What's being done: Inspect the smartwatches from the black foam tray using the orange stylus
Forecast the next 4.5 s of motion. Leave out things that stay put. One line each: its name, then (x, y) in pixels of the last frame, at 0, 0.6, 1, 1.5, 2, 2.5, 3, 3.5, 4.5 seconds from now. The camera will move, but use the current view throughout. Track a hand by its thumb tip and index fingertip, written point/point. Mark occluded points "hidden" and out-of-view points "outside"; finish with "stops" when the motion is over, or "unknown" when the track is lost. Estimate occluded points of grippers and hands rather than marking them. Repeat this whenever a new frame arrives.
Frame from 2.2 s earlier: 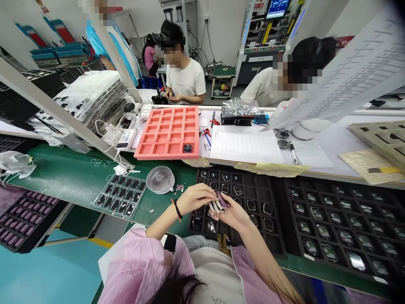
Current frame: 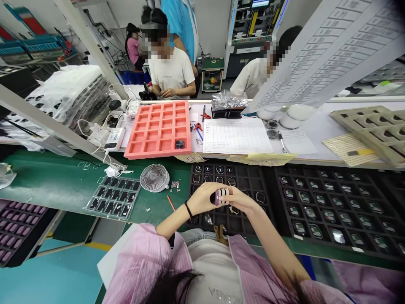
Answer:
stack of smartwatches (beige and purple): (222, 197) (226, 199) (227, 205) stops
left hand: (225, 204)/(228, 188) (207, 185)/(206, 182) (200, 175)/(203, 169) (194, 176)/(199, 170) (201, 172)/(207, 166) (193, 172)/(199, 165) (202, 175)/(209, 167) (213, 176)/(220, 169) (223, 175)/(229, 168)
right hand: (218, 199)/(215, 192) (222, 199)/(220, 196) (224, 204)/(224, 202) stops

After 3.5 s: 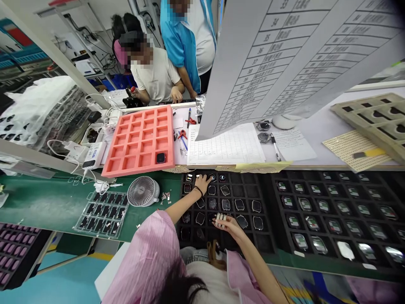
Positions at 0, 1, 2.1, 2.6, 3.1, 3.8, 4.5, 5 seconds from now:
stack of smartwatches (beige and purple): (221, 220) (221, 219) (248, 184) (243, 176) hidden hidden hidden hidden
stack of smartwatches (beige, white and yellow): hidden hidden hidden hidden hidden (215, 188) (211, 188) (201, 189)
left hand: (205, 186)/(212, 177) (215, 184)/(222, 175) (244, 190)/(251, 179) (241, 191)/(245, 183) (236, 190)/(239, 186) (216, 193)/(219, 186) (211, 192)/(214, 186) (203, 192)/(204, 188)
right hand: (216, 221)/(216, 216) (217, 219)/(216, 216) (246, 181)/(244, 182) (246, 167)/(245, 167) (247, 180)/(243, 178) (234, 174)/(236, 172) (248, 190)/(247, 186) (247, 197)/(245, 189)

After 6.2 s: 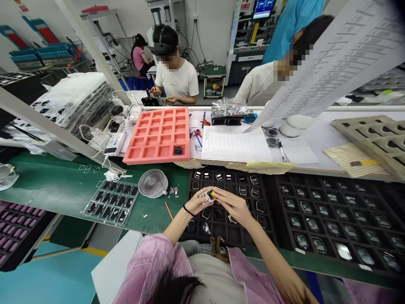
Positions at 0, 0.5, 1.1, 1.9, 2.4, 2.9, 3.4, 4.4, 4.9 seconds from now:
stack of smartwatches (beige, white and yellow): (210, 196) (213, 206) (213, 202) (217, 202) (215, 198) (213, 195) (215, 190) stops
left hand: (208, 199)/(212, 188) (210, 209)/(215, 196) (212, 195)/(216, 198) (202, 184)/(202, 182) (208, 202)/(210, 192) (179, 197)/(178, 196) (200, 188)/(198, 189) (208, 183)/(209, 179) (208, 183)/(211, 185)
right hand: (220, 201)/(213, 194) (222, 211)/(216, 205) (216, 204)/(210, 193) (213, 202)/(212, 196) (201, 196)/(200, 190) (217, 188)/(209, 188) (219, 184)/(210, 180) (219, 187)/(216, 178) (221, 187)/(215, 177)

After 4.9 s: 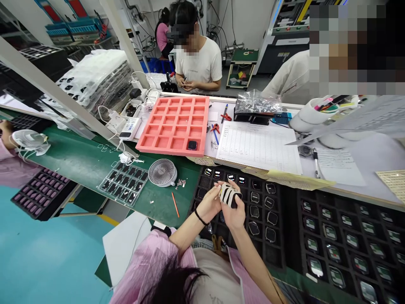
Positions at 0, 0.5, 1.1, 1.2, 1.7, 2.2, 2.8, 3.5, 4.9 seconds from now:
stack of smartwatches (beige, white and yellow): (228, 196) (221, 199) (224, 202) (225, 202) (226, 196) (237, 200) (235, 206) (223, 200) (227, 203)
left hand: (220, 187)/(223, 188) (185, 183)/(187, 180) (187, 185)/(187, 183) (187, 184)/(187, 184) (193, 180)/(190, 177) (225, 190)/(226, 190) (223, 207)/(232, 198) (185, 187)/(184, 186) (203, 192)/(202, 191)
right hand: (235, 194)/(229, 181) (225, 194)/(221, 187) (227, 197)/(223, 191) (228, 197)/(223, 190) (231, 192)/(226, 183) (246, 197)/(242, 185) (239, 207)/(241, 190) (228, 196)/(226, 188) (231, 196)/(225, 191)

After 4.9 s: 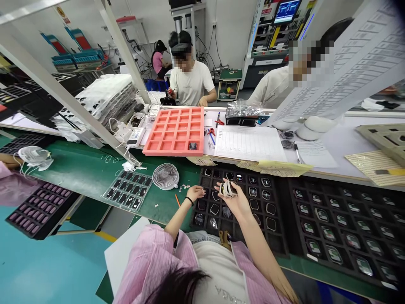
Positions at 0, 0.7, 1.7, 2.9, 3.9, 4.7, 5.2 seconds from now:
stack of smartwatches (beige, white and yellow): (227, 189) (230, 189) (240, 191) (237, 193) (229, 200) (227, 204) (228, 206)
left hand: (205, 189)/(204, 189) (214, 186)/(213, 183) (235, 182)/(231, 183) (206, 196)/(206, 197) (228, 198)/(228, 197) (230, 202)/(227, 197) (230, 201)/(220, 190)
right hand: (230, 182)/(225, 180) (234, 184)/(228, 179) (241, 190)/(244, 179) (242, 188)/(238, 183) (228, 189)/(223, 191) (227, 192)/(220, 195) (228, 194)/(218, 189)

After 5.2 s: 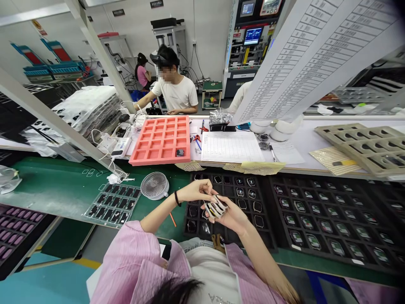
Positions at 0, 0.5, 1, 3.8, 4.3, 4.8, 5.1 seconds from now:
stack of smartwatches (beige, white and yellow): (216, 208) (216, 206) (222, 195) (230, 193) (227, 193) (229, 191) (223, 189)
left hand: (217, 202)/(208, 193) (218, 208)/(214, 193) (220, 202)/(226, 190) unknown
right hand: (215, 196)/(206, 193) (215, 196)/(208, 192) (216, 196)/(220, 182) (221, 198)/(223, 186) (219, 198)/(222, 187) (221, 194)/(224, 186) (218, 187)/(220, 185)

